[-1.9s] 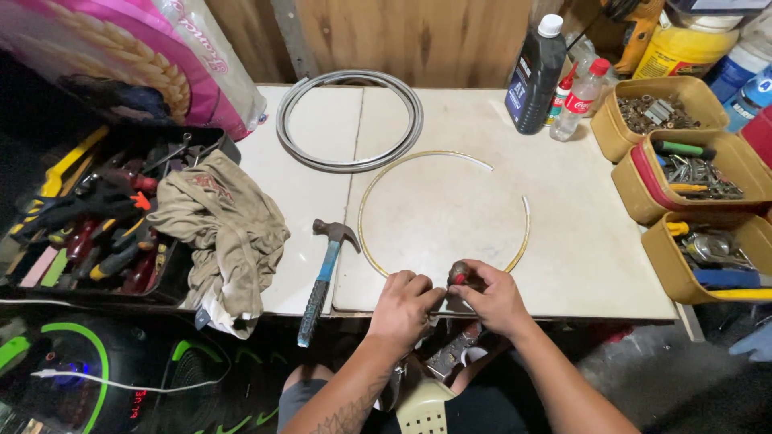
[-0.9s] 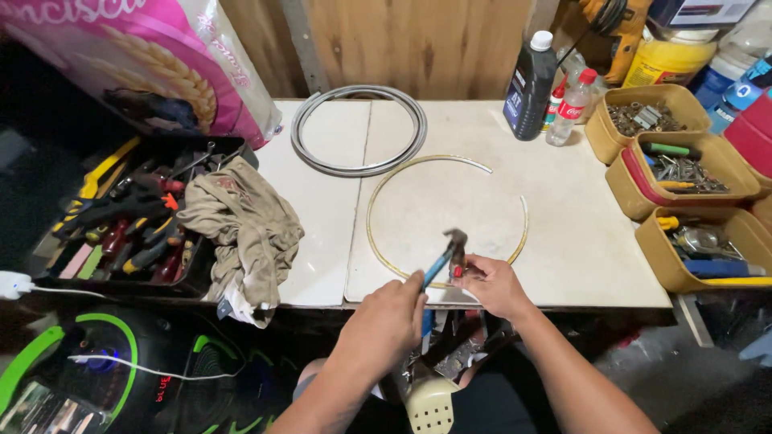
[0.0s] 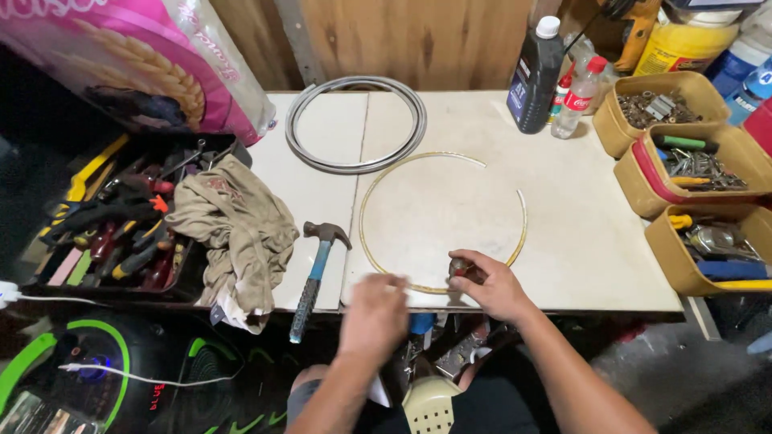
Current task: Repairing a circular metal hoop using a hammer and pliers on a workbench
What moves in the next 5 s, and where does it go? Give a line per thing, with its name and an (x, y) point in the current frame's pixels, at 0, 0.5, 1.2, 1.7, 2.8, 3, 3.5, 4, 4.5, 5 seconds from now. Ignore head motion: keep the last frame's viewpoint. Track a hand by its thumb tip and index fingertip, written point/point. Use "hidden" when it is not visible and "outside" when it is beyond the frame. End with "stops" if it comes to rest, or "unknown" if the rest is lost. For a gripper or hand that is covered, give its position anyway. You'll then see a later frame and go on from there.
blue-handled claw hammer: (315, 277) (315, 277) (315, 277) (315, 277) (316, 272) (344, 259) (423, 259) (331, 277) (326, 282) (326, 282)
left hand: (402, 300)/(405, 281) (436, 308)/(447, 293) (436, 305)/(446, 294) (438, 309)/(446, 294) (317, 287)/(308, 282) (349, 274)/(340, 255) (426, 286)/(416, 252) (336, 296)/(325, 272) (436, 304)/(443, 288) (436, 306)/(444, 291)
right hand: (452, 282)/(449, 257) (470, 276)/(471, 267) (465, 283)/(466, 264) (462, 285)/(464, 267) (447, 279)/(448, 255) (446, 280)/(449, 257) (447, 278)/(449, 269) (453, 281)/(453, 259) (463, 287)/(461, 263) (465, 284)/(468, 262)

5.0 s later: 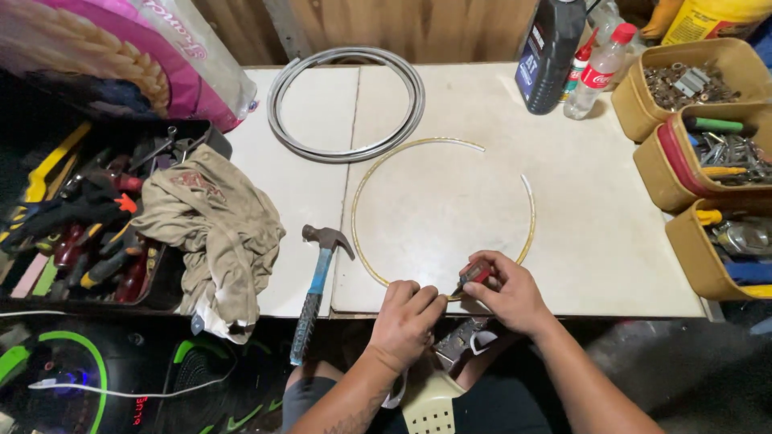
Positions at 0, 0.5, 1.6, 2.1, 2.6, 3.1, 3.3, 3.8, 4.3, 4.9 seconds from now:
blue-handled claw hammer: (316, 287) (316, 287) (407, 289) (412, 297) (324, 286) (299, 287) stops
open gold metal hoop: (443, 218) (441, 220) (438, 243) (438, 243) (438, 243) (434, 235) (428, 234) (429, 233) stops
stubby red-handled screwdriver: (473, 276) (465, 278) (454, 280) (454, 278) (452, 274) (453, 278) (455, 279) (464, 278) (457, 280) (446, 287)
left hand: (435, 315)/(444, 299) (427, 319)/(443, 299) (411, 315)/(406, 271) (417, 313)/(411, 304) (331, 298)/(319, 272) (416, 318)/(431, 297) (421, 320)/(433, 306) (419, 320)/(431, 310) (423, 320)/(433, 309) (324, 306)/(297, 287)
right hand: (467, 287)/(470, 263) (460, 291)/(460, 266) (448, 294)/(444, 276) (447, 292)/(448, 283) (446, 291)/(444, 263) (450, 290)/(446, 262) (452, 293)/(450, 266) (457, 285)/(460, 262) (451, 292)/(454, 268) (446, 300)/(441, 276)

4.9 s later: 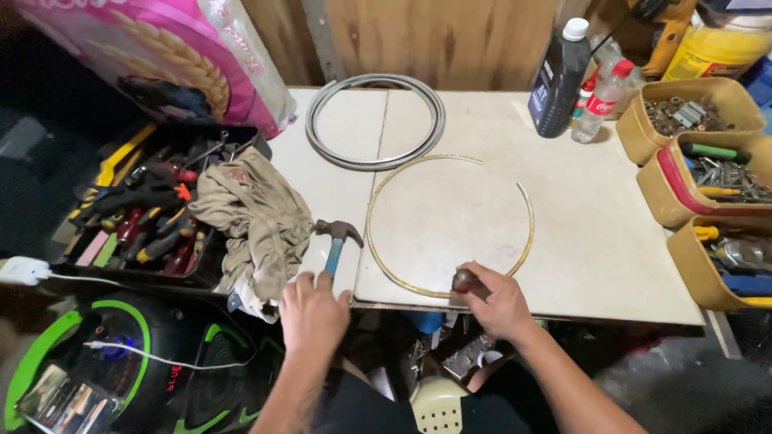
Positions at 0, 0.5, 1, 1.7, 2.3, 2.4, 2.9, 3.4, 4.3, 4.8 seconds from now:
blue-handled claw hammer: (329, 270) (399, 264) (424, 290) (322, 276) (322, 276) (322, 276) (322, 276) (322, 276) (439, 248) (427, 267)
open gold metal hoop: (449, 225) (449, 225) (449, 225) (450, 225) (453, 229) (453, 229) (452, 229) (470, 214) stops
stubby red-handled screwdriver: (462, 283) (460, 279) (459, 279) (461, 278) (485, 276) (480, 279) (466, 283) (472, 263) (464, 264) (464, 264)
left hand: (348, 294)/(325, 275) (401, 286)/(394, 253) (427, 310)/(422, 294) (435, 308)/(445, 285) (434, 305)/(445, 299) (432, 305)/(444, 299) (426, 313)/(444, 299) (448, 279)/(445, 288) (443, 268)/(438, 241) (431, 283)/(423, 269)
right hand: (461, 295)/(458, 273) (454, 291)/(453, 280) (453, 291)/(450, 279) (453, 290)/(455, 269) (479, 281)/(487, 267) (472, 287)/(475, 268) (460, 294)/(462, 275) (465, 274)/(469, 252) (456, 276)/(458, 264) (459, 277)/(457, 263)

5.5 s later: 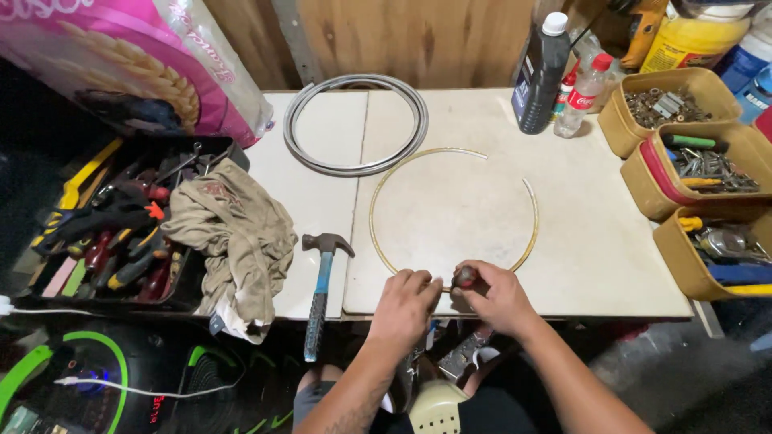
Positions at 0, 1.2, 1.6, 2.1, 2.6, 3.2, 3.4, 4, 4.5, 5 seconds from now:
blue-handled claw hammer: (321, 291) (323, 284) (360, 274) (417, 280) (318, 289) (313, 297) (313, 297) (313, 297) (330, 278) (400, 281)
stubby red-handled screwdriver: (463, 278) (450, 276) (451, 275) (451, 276) (452, 271) (456, 269) (454, 272) (446, 280) stops
left hand: (426, 300)/(440, 277) (341, 297)/(309, 276) (369, 277)/(368, 259) (422, 302)/(417, 270) (326, 301)/(311, 279) (417, 302)/(432, 289) (422, 306)/(433, 291) (421, 297)/(422, 286) (332, 290)/(327, 280) (406, 308)/(394, 271)
right hand: (459, 292)/(457, 272) (445, 287)/(443, 273) (445, 289)/(446, 272) (443, 289)/(444, 274) (445, 285)/(447, 280) (450, 279)/(453, 266) (448, 283)/(450, 274) (450, 292)/(438, 276) (441, 292)/(441, 274) (440, 291)/(442, 285)

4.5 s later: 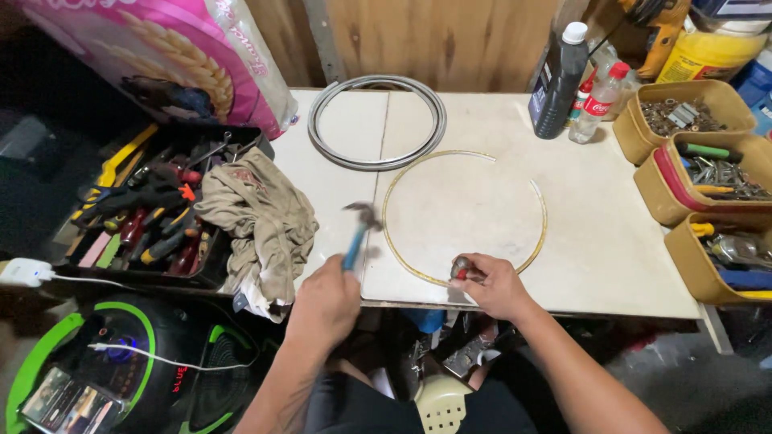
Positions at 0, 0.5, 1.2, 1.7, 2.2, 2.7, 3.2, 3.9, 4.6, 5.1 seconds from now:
blue-handled claw hammer: (349, 263) (420, 262) (332, 272) stops
left hand: (351, 273)/(345, 265) (425, 286)/(415, 252) (339, 287)/(324, 268) (425, 280)/(422, 270) stops
right hand: (452, 284)/(453, 267) (452, 282)/(454, 277) (451, 280)/(448, 250) (460, 253)/(454, 251) (456, 256)/(462, 248) (448, 258)/(449, 242) (458, 270)/(463, 245) (454, 286)/(463, 261) (461, 262)/(466, 243) (461, 261)/(450, 248)

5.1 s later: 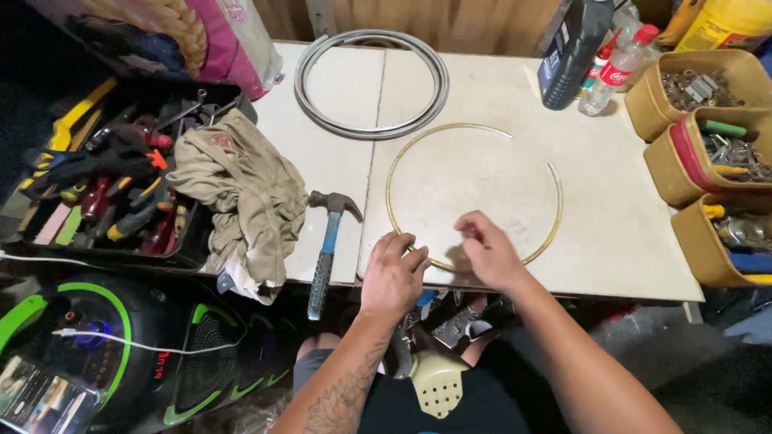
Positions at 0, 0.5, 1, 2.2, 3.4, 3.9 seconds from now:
open gold metal hoop: (474, 198) (476, 201) (477, 201) (492, 239) (484, 223) (487, 223)
stubby red-handled screwdriver: (467, 237) (476, 270) (518, 273) (463, 366) (455, 350) hidden
thin silvery film strip: hidden hidden hidden (445, 327) (410, 329) hidden
left hand: (429, 261)/(425, 253) (430, 262)/(425, 254) (428, 258)/(424, 250) (404, 215)/(397, 209) (391, 200)/(382, 188) (403, 272)/(407, 251)
right hand: (467, 241)/(456, 226) (460, 274)/(459, 270) (495, 273)/(495, 270) (453, 361)/(466, 372) (455, 362)/(449, 336) (477, 319)/(473, 328)

